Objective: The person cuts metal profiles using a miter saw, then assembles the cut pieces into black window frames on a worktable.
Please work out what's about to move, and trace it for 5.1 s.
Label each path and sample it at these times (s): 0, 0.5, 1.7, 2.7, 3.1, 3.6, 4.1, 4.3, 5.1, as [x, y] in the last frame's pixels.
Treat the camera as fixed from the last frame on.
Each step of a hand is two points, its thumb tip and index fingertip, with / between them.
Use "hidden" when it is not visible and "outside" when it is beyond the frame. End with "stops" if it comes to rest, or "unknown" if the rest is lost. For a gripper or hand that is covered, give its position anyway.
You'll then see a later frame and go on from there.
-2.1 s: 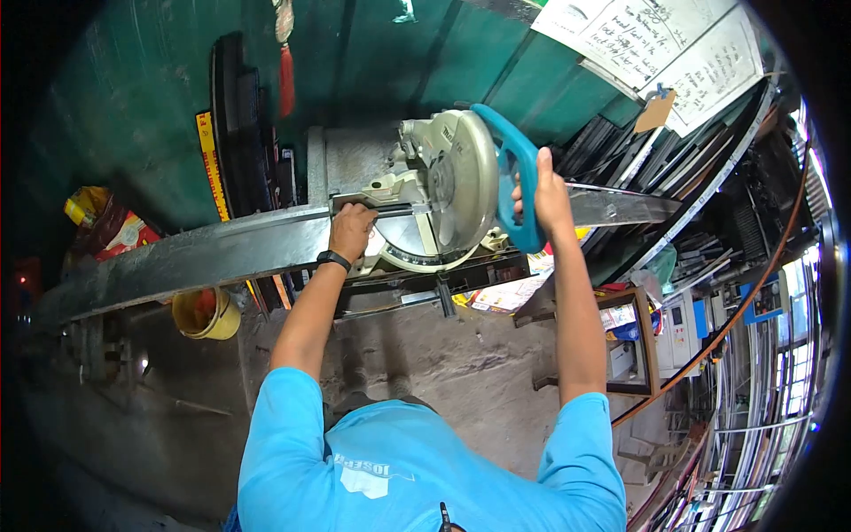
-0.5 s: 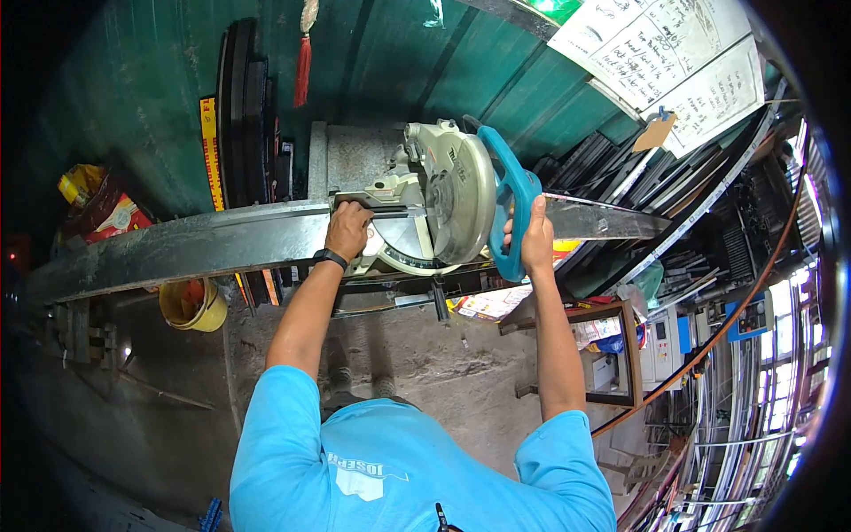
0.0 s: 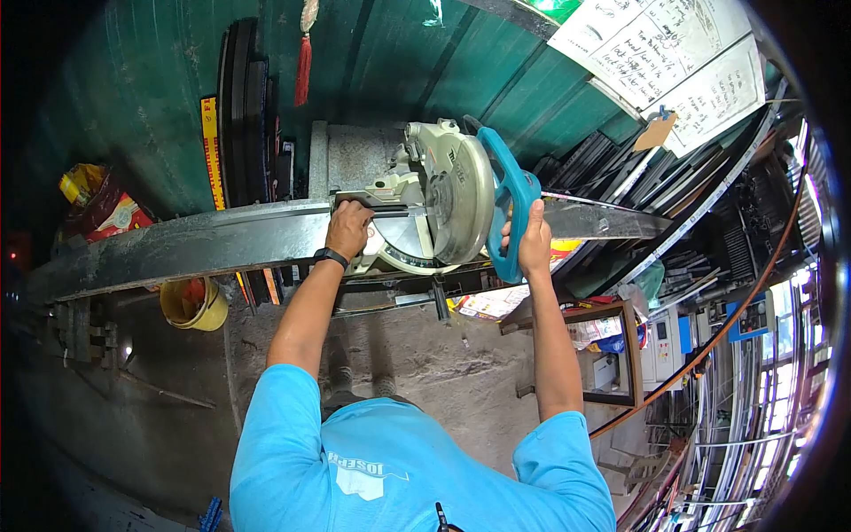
black metal strip with silver patch: [380, 210] [380, 210] [379, 209] [576, 495] outside outside outside outside outside
left hand: [366, 220]/[371, 216] [366, 220]/[371, 215] [366, 220]/[371, 215] [558, 489]/[559, 486] outside outside outside outside outside

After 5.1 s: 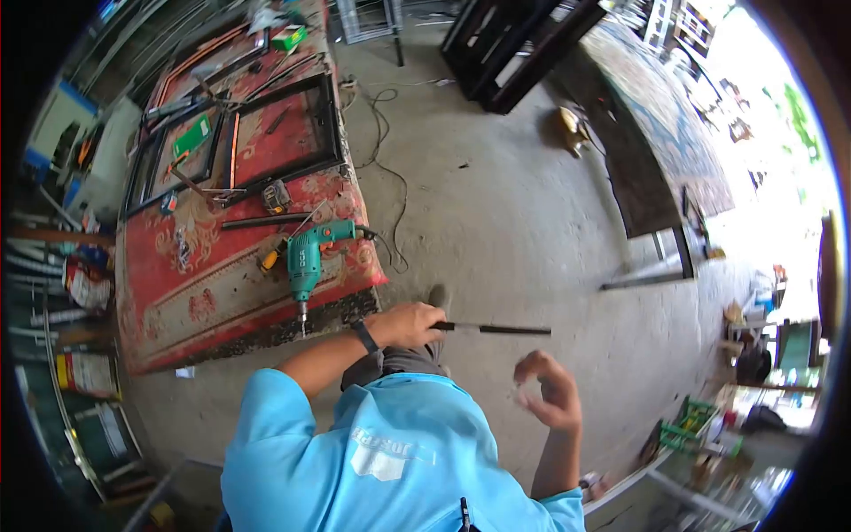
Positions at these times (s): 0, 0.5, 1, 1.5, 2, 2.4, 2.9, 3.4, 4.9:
black metal strip with silver patch: [472, 327] [461, 99] [294, 72] [303, 103] [313, 110] [314, 108] [314, 106] [313, 106] [303, 99]
plain black metal strip: [266, 221] [266, 221] [266, 221] [266, 221] [266, 221] [266, 221] [266, 221] [266, 221] [235, 242]
left hand: [441, 339]/[439, 324] [440, 123]/[433, 122] [305, 88]/[309, 96] [307, 117]/[306, 122] [314, 120]/[313, 126] [320, 123]/[318, 127] [318, 128]/[314, 126] [329, 127]/[314, 126] [239, 237]/[243, 246]
right hand: [511, 406]/[516, 386] [611, 73]/[591, 90] outside [308, 88]/[297, 93] [317, 94]/[313, 99] [319, 93]/[315, 98] [326, 88]/[313, 94] [325, 89]/[311, 94] [280, 77]/[274, 78]

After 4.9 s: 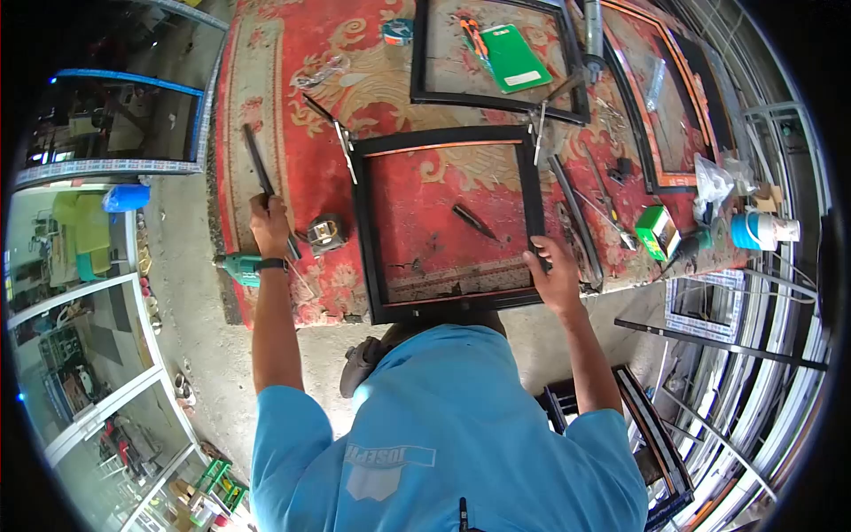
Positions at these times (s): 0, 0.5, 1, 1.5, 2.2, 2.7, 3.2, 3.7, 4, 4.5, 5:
plain black metal strip: [269, 190] [386, 224] [379, 229] [375, 234] [371, 235] [372, 230] [372, 225] hidden hidden hidden hidden
plain black metal strip: [578, 217] [578, 217] [578, 217] [578, 217] [578, 217] [578, 217] [578, 217] [596, 198] [506, 238] [514, 210] [528, 211]
left hand: [273, 196]/[271, 197] [394, 251]/[380, 235] [384, 266]/[359, 250] [385, 273]/[363, 259] [387, 272]/[364, 261] [385, 270]/[366, 260] [383, 248]/[364, 232] [375, 250]/[358, 232] [450, 242]/[443, 233] [518, 200]/[516, 206] [528, 199]/[521, 204]
right hand: [528, 255]/[536, 240] [383, 226]/[389, 219] [374, 213]/[381, 203] [370, 215]/[379, 210] [366, 217]/[377, 212] [371, 221]/[377, 215] [607, 224]/[619, 216] [592, 215]/[604, 208] [508, 244]/[508, 238] [518, 253]/[529, 238] [531, 254]/[548, 234]

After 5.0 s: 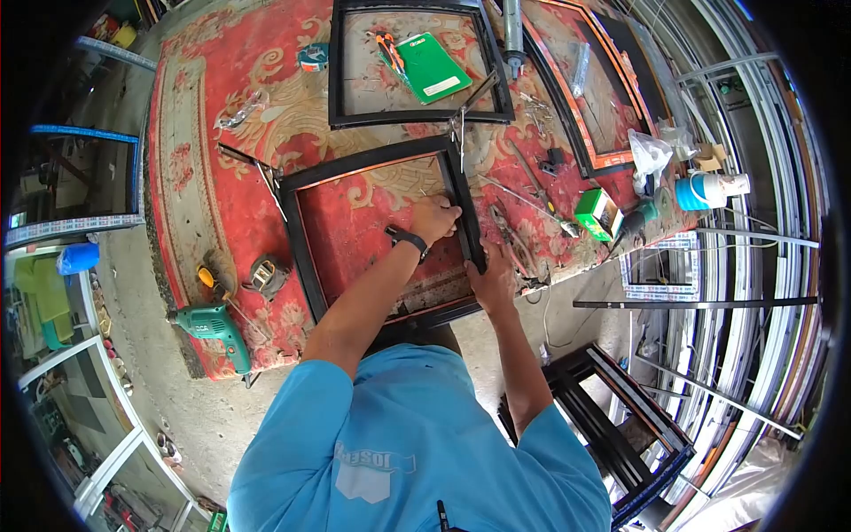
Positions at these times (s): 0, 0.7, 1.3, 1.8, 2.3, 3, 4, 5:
black window frame with glass pane: [416, 53] [416, 53] [416, 53] [416, 53] [416, 53] [409, 47] [406, 33] [429, 3]
green notebook: [431, 68] [431, 68] [431, 68] [433, 69] [529, 86] [595, 110] stops
orange utility knife: [391, 53] [391, 53] [391, 53] [411, 31] [553, 41] [620, 88] hidden hidden
left hand: [459, 208]/[453, 213] [461, 204]/[450, 198] [421, 60]/[380, 50] [415, 46]/[402, 45] [544, 57]/[538, 31] [371, 41]/[347, 26] [331, 39]/[316, 50] [323, 7]/[317, 23]
right hand: [470, 262]/[484, 240] [472, 261]/[485, 247] [498, 249]/[514, 229] [502, 92]/[518, 83] [569, 66]/[546, 66] [605, 101]/[614, 101] [544, 71]/[532, 74] [421, 329]/[411, 308]

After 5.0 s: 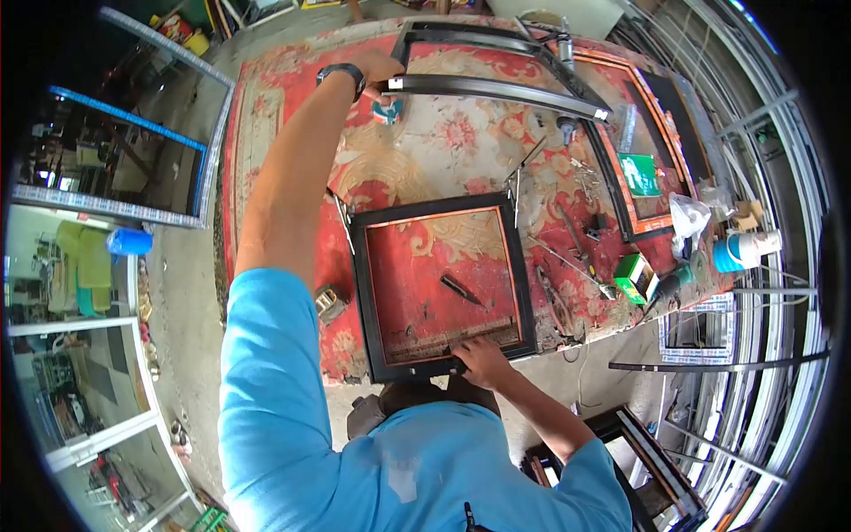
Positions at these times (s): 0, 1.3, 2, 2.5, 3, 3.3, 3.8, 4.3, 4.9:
black window sash with orange tape: [441, 286] [635, 340] [715, 352] [718, 354] [731, 338] [708, 301] [681, 248] [666, 214] [483, 304]
black window frame with glass pane: [492, 69] [470, 157] [472, 273] [470, 251] [474, 256] stops
small teal box: [387, 109] [387, 109] [387, 109] [387, 109] [387, 109] [388, 124] [369, 152] [234, 291] [375, 527]
left hand: [401, 70]/[396, 83] [402, 259]/[395, 250] [425, 425]/[408, 410] [416, 380]/[400, 373] [398, 167]/[368, 155] [408, 126]/[370, 119] [350, 139]/[361, 137] [239, 293]/[227, 289] outside
right hand: [461, 371]/[455, 351] [675, 473]/[691, 436] [732, 455]/[721, 442] [736, 462]/[720, 447] [741, 468]/[725, 451] [732, 476]/[723, 453] [742, 380]/[721, 368] [687, 339]/[664, 312] outside/[443, 491]

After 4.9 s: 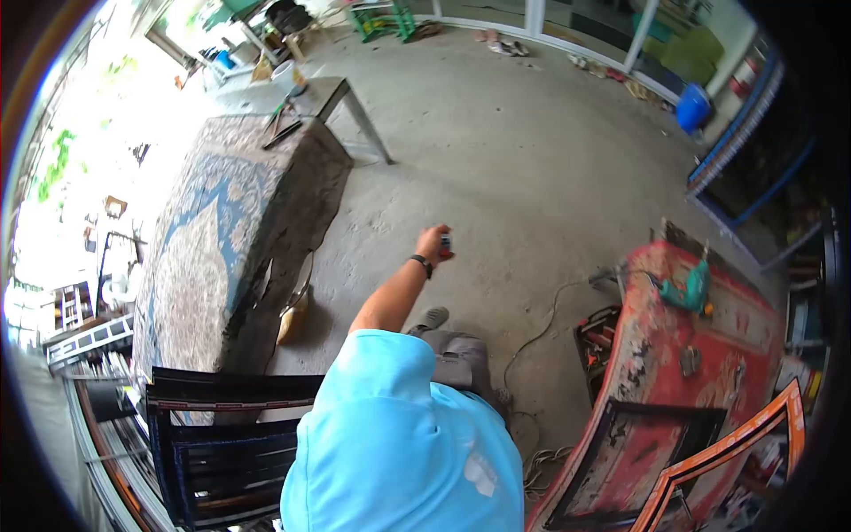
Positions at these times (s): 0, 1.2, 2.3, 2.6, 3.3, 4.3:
black window sash with orange tape: [731, 485] [640, 515] outside outside outside [746, 505]
black window frame with glass pane: [638, 465] [638, 465] [653, 435] [653, 451] [672, 460] [672, 460]
left hand: [446, 226]/[444, 230] [527, 315]/[550, 299] [622, 392]/[632, 389] [614, 428]/[623, 429] outside [736, 463]/[750, 451]
right hand: [707, 476]/[695, 461] outside outside outside unknown

